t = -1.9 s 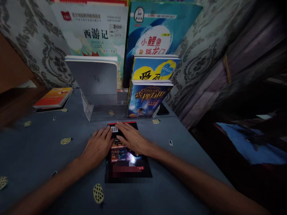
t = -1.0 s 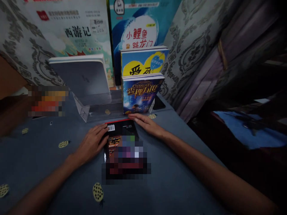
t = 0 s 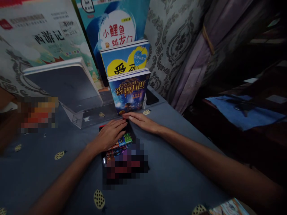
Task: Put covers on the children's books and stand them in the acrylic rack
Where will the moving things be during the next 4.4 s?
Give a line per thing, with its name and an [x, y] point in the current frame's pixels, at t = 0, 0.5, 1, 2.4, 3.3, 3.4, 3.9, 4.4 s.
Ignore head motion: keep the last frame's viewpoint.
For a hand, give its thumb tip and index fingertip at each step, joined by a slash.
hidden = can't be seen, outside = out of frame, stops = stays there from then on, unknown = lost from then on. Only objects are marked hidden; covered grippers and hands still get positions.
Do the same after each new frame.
left hand: [125, 132]/[128, 124] [125, 132]/[129, 124] [127, 132]/[130, 124] [130, 139]/[134, 133] [138, 156]/[141, 149] [139, 158]/[141, 150] [142, 168]/[147, 161] [141, 178]/[149, 167]
right hand: [127, 117]/[121, 116] [129, 119]/[122, 118] [129, 119]/[122, 118] [129, 124]/[121, 121] [127, 136]/[122, 120] [128, 137]/[122, 120] [132, 143]/[122, 123] [133, 148]/[121, 125]

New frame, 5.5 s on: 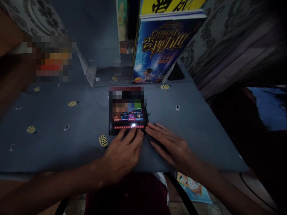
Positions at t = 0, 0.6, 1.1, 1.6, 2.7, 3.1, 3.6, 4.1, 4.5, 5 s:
red and black folk culture book: [128, 111] [128, 111] [128, 111] [127, 110] [121, 117] [117, 125] [120, 120] [125, 117] [126, 117] [129, 115]
left hand: [136, 150]/[142, 138] [109, 150]/[116, 136] [110, 151]/[115, 142] [110, 149]/[116, 137] [95, 143]/[102, 136] [98, 127]/[98, 126] [143, 122]/[138, 119] [145, 120]/[142, 114] stops
right hand: [153, 142]/[145, 128] [152, 142]/[141, 132] [113, 156]/[99, 134] [110, 129]/[101, 118] [119, 98]/[116, 92] [134, 102]/[127, 98] [153, 103]/[144, 100] [156, 104]/[146, 103] [157, 104]/[146, 105] [157, 104]/[147, 106]

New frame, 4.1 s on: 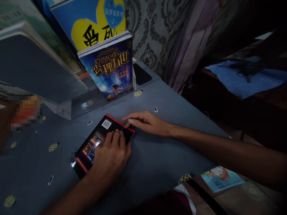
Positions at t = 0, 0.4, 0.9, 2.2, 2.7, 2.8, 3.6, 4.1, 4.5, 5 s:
red and black folk culture book: [102, 147] [103, 147] [103, 146] [97, 141] [97, 134] [98, 137] stops
left hand: [126, 139]/[122, 132] [125, 139]/[123, 131] [124, 138]/[123, 132] [107, 125]/[104, 116] [104, 126]/[104, 118] [109, 136]/[111, 130] [115, 155]/[116, 144] [115, 154]/[115, 146] [115, 153]/[115, 145] [109, 142]/[113, 132]
right hand: [128, 121]/[120, 122] [128, 121]/[122, 124] [129, 121]/[122, 125] [115, 114]/[110, 116] [110, 113]/[104, 113] [110, 114]/[103, 113] [112, 134]/[107, 135] [113, 140]/[106, 137] [115, 156]/[103, 138] [120, 158]/[104, 127]

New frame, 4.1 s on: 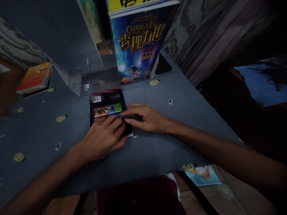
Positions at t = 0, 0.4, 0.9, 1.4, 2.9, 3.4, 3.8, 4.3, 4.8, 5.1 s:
red and black folk culture book: [110, 115] [110, 115] [110, 115] [109, 118] [107, 182] [76, 132] [71, 112] [15, 38] hidden outside
left hand: [125, 134]/[125, 128] [126, 133]/[125, 127] [120, 123]/[124, 114] [102, 107]/[103, 96] [95, 158]/[108, 145] unknown
right hand: [126, 120]/[119, 117] [127, 135]/[115, 117] [129, 138]/[117, 107] [119, 127]/[112, 104] [135, 182]/[118, 176] [99, 117]/[101, 111] [90, 93]/[89, 87] [48, 35]/[53, 27] outside outside

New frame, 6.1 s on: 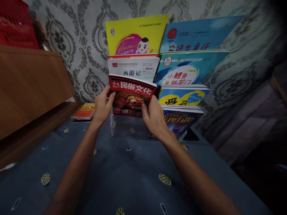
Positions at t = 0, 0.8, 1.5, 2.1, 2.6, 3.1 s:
red and black folk culture book: [130, 97] [128, 105] stops
left hand: [116, 91]/[117, 93] [114, 97]/[112, 96] [113, 98]/[117, 83] [113, 98]/[111, 82] [112, 99]/[114, 92] [112, 99]/[108, 83]
right hand: [143, 103]/[140, 97] [139, 108]/[140, 103] [140, 106]/[144, 91] [139, 105]/[146, 87] [139, 106]/[143, 89] [139, 106]/[143, 90]

